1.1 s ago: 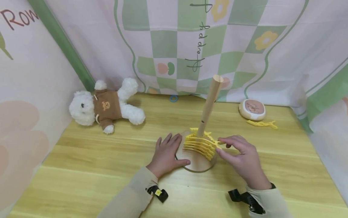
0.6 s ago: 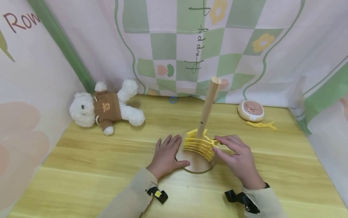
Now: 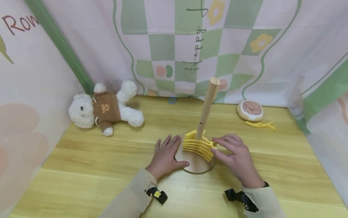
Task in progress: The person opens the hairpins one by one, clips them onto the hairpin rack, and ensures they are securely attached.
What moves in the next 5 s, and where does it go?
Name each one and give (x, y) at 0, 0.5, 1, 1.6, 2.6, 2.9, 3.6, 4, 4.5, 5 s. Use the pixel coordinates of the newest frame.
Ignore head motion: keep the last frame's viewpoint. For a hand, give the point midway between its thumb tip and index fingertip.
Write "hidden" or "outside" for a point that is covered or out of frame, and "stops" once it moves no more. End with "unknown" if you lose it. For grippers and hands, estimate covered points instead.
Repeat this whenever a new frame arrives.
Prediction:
yellow hair clip: (260, 125) (260, 125) (260, 125) (260, 125) (251, 128) (250, 134) (251, 135) (245, 135) (240, 132) (230, 135)
right hand: (219, 146) (227, 140) (248, 136) (269, 134) (265, 134) (267, 137) (262, 143) (263, 137) (258, 137) (249, 140)

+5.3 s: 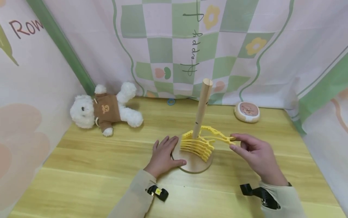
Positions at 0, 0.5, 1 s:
yellow hair clip: (217, 135) (210, 137) hidden
right hand: (238, 142) (230, 144) unknown

